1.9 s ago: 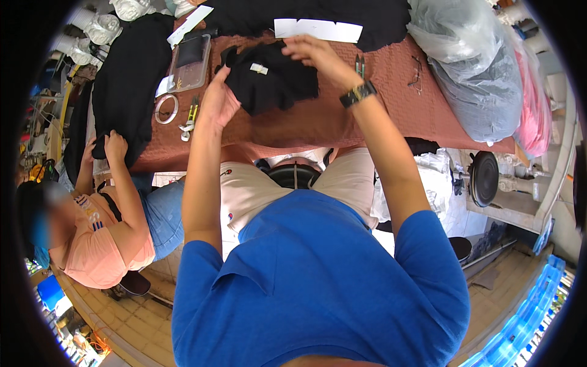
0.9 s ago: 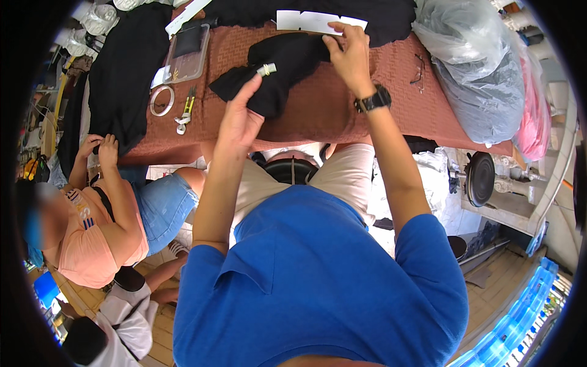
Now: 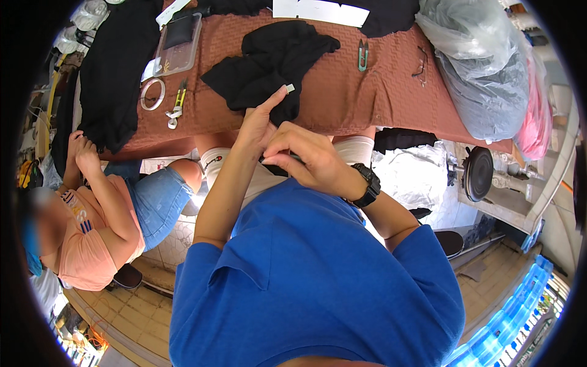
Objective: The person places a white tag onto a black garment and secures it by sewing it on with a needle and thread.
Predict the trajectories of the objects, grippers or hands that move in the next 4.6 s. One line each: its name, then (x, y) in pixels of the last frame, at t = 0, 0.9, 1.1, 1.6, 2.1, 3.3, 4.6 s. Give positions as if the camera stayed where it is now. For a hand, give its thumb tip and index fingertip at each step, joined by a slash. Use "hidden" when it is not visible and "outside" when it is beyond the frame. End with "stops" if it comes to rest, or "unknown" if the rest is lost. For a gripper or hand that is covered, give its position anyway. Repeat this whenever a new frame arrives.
small white tag: (289, 88) (284, 74) (292, 71) stops
left hand: (283, 86)/(282, 85) (279, 78)/(284, 75) (280, 77)/(290, 74) (280, 73)/(289, 72) stops
right hand: (271, 160)/(272, 152) (281, 156)/(280, 153) (298, 100)/(296, 93) (296, 89)/(296, 84) stops

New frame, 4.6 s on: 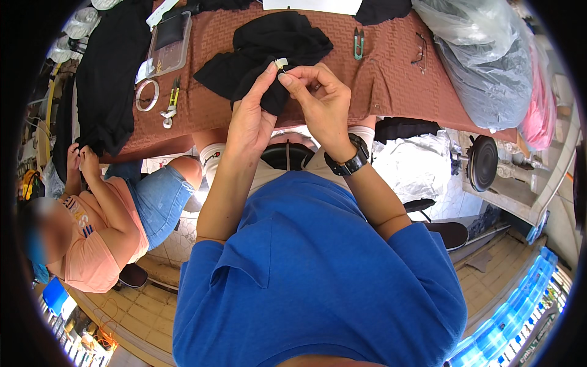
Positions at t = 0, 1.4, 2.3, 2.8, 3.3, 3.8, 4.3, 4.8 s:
small white tag: (282, 62) (269, 58) (273, 58) stops
left hand: (269, 68)/(278, 63) (260, 64)/(266, 59) stops

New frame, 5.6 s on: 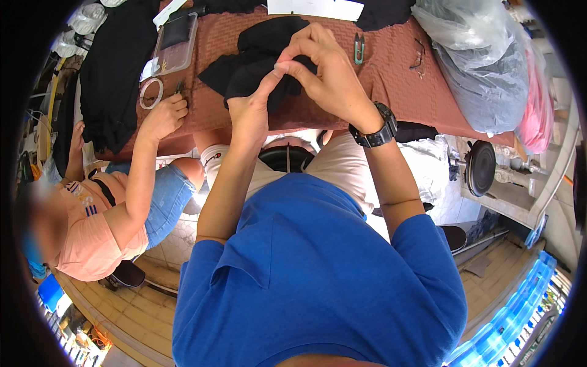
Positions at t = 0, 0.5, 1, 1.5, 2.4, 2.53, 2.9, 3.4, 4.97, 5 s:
left hand: (277, 68)/(277, 64) (262, 64)/(266, 61) (260, 64)/(267, 60) (264, 63)/(269, 59) (266, 64)/(271, 58) (267, 64)/(272, 59) (267, 64)/(272, 59) (273, 68)/(275, 61) (265, 63)/(268, 58) (265, 63)/(267, 58)
right hand: (286, 62)/(287, 57) (285, 70)/(285, 60) (281, 78)/(279, 70) (282, 76)/(282, 69) (282, 75)/(282, 72) (283, 75)/(283, 71) (283, 78)/(284, 70) (282, 66)/(283, 56) (286, 72)/(286, 65) (286, 72)/(286, 65)

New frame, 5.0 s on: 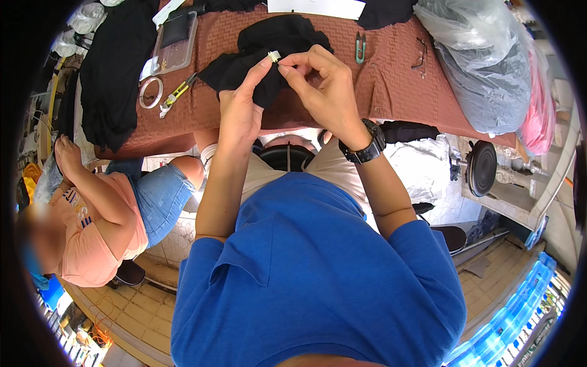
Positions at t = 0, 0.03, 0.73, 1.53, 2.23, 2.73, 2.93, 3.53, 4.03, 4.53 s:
black garment: (263, 51) (264, 51) (265, 56) (270, 63) (272, 70) (271, 67) (270, 66) (277, 67) (277, 67) (282, 62)
small white tag: (274, 56) (275, 56) (290, 74) hidden hidden hidden hidden hidden hidden hidden
sewing needle with thread: (278, 63) (278, 63) (282, 87) (282, 87) (282, 87) (279, 89) hidden hidden hidden hidden
left hand: (265, 62)/(268, 57) (265, 63)/(267, 57) (284, 64)/(280, 53) (250, 75)/(267, 83) (254, 92)/(259, 89) (255, 90)/(262, 85) (279, 99)/(273, 85) (274, 109)/(285, 103) (302, 115)/(285, 98) (281, 55)/(271, 60)
right hand: (286, 71)/(286, 64) (286, 71)/(286, 65) (289, 13)/(277, 10) (262, 153)/(250, 144) (291, 105)/(297, 101) (277, 96)/(285, 93) (284, 91)/(291, 89) (244, 131)/(246, 125) (235, 149)/(241, 153) (230, 155)/(231, 150)

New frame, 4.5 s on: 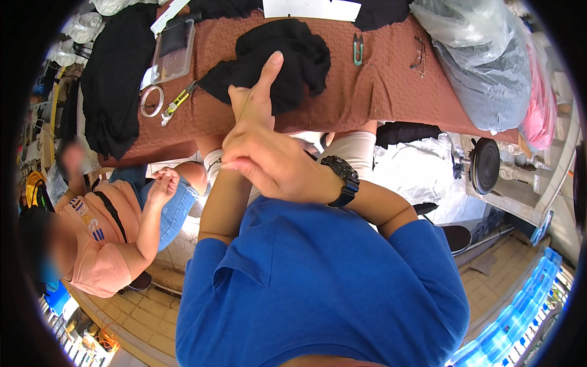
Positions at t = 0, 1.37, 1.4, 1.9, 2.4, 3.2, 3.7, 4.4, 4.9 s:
black garment: (279, 68) (270, 51) stops
left hand: (278, 61)/(269, 67) (258, 58)/(283, 61) (258, 58)/(282, 61) (259, 57)/(281, 59) (259, 58)/(278, 59) (258, 59)/(279, 60) (258, 61)/(279, 60) (256, 61)/(281, 61) (256, 62)/(272, 58)
right hand: (230, 164)/(230, 159) (280, 73)/(282, 70) (280, 72)/(282, 70) (281, 72)/(280, 70) (279, 72)/(279, 70) (280, 74)/(278, 70) (279, 74)/(277, 70) (276, 72)/(274, 67) (274, 73)/(274, 67)

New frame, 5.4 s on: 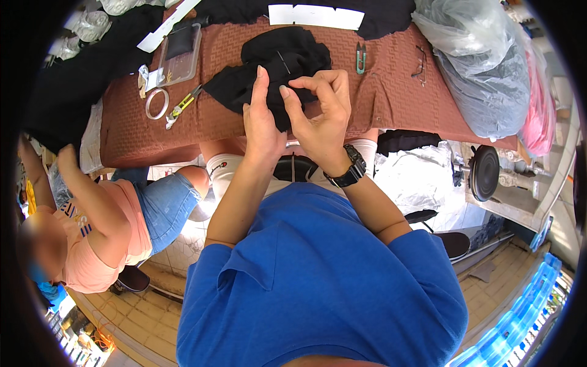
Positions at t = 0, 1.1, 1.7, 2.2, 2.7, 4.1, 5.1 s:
black garment: (274, 66) (268, 69) (267, 72) (266, 69) (268, 67) (272, 77) (276, 80)
sewing needle with thread: (283, 62) (285, 70) (293, 74) (284, 71) (282, 71) hidden hidden
left hand: (257, 71)/(282, 65) (287, 80)/(287, 73) (292, 83)/(291, 80) (277, 77)/(279, 73) (283, 78)/(285, 74) (288, 99)/(280, 110) (257, 84)/(249, 85)
right hand: (289, 92)/(296, 85) (306, 70)/(307, 66) (305, 66)/(305, 64) (295, 87)/(296, 84) (291, 97)/(294, 90) (315, 9)/(313, 15) (348, 57)/(364, 54)

